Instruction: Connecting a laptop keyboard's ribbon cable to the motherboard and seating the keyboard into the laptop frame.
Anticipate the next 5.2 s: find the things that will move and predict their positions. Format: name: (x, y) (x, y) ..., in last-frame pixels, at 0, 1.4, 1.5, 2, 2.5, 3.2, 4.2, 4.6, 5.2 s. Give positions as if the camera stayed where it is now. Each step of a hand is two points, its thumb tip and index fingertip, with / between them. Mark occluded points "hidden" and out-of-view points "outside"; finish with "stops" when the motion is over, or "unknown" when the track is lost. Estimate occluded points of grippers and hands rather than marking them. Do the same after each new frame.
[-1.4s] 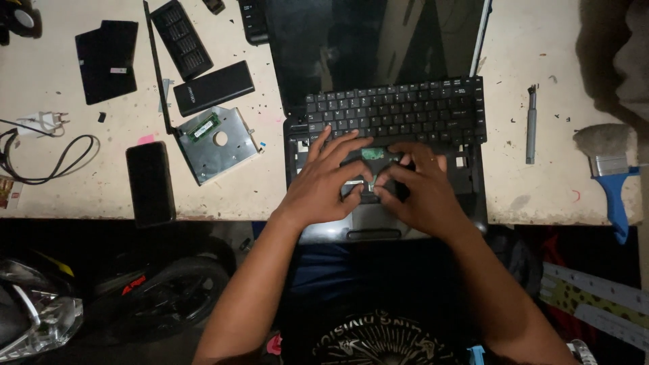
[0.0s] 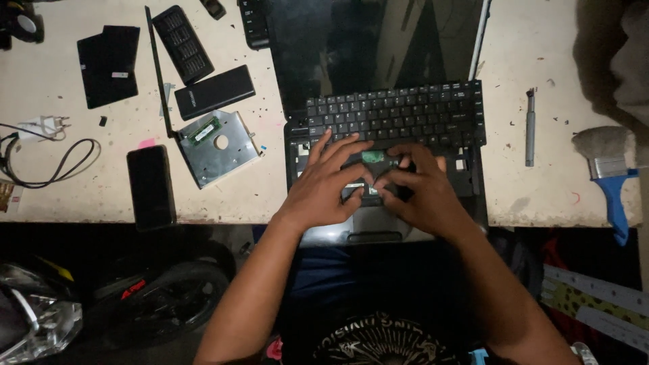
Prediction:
left hand: (362, 192)/(370, 185) (361, 192)/(369, 188) (361, 192)/(369, 188) (361, 192)/(368, 187) (361, 191)/(367, 186) (376, 197)/(368, 192) (370, 194)/(369, 193) stops

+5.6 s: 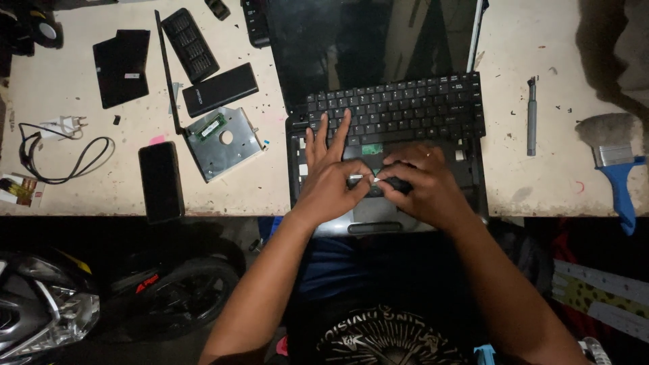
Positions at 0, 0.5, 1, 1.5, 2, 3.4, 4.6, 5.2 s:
left hand: (370, 180)/(371, 179) (373, 179)/(373, 175) (373, 179)/(376, 179) (356, 176)/(366, 171) (362, 182)/(372, 181) (362, 184)/(370, 185) (362, 182)/(373, 185) (367, 182)/(368, 180)

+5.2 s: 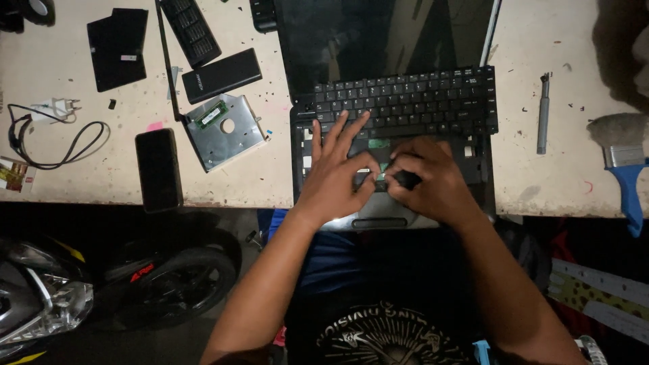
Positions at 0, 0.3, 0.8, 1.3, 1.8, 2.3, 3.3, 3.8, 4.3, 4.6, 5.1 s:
left hand: (373, 177)/(374, 175) (378, 175)/(376, 173) (375, 175)/(377, 172) (374, 175)/(378, 171) (364, 172)/(372, 171) (368, 178)/(379, 177) (362, 172)/(372, 173) stops

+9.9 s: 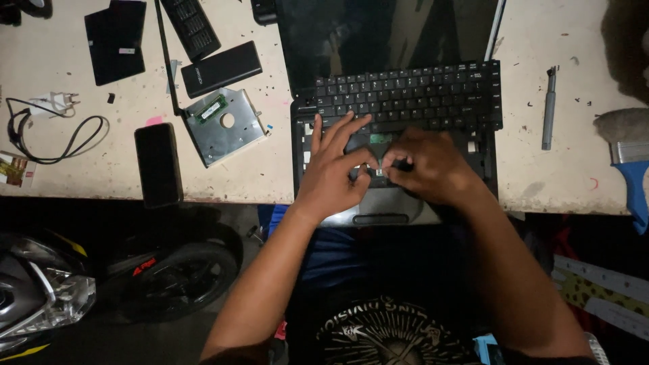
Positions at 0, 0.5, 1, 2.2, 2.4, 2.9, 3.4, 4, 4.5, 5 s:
left hand: (364, 169)/(375, 170) (364, 170)/(376, 173) (365, 170)/(379, 172) (365, 171)/(377, 173) (364, 170)/(374, 169) (366, 170)/(374, 168) (384, 175)/(380, 174) (379, 174)/(380, 172) stops
right hand: (388, 171)/(390, 165) (386, 170)/(391, 165) (385, 172)/(393, 166) (375, 177)/(391, 166) (377, 177)/(391, 165) (388, 178)/(392, 171) (390, 172)/(393, 169) (388, 174)/(392, 170) stops

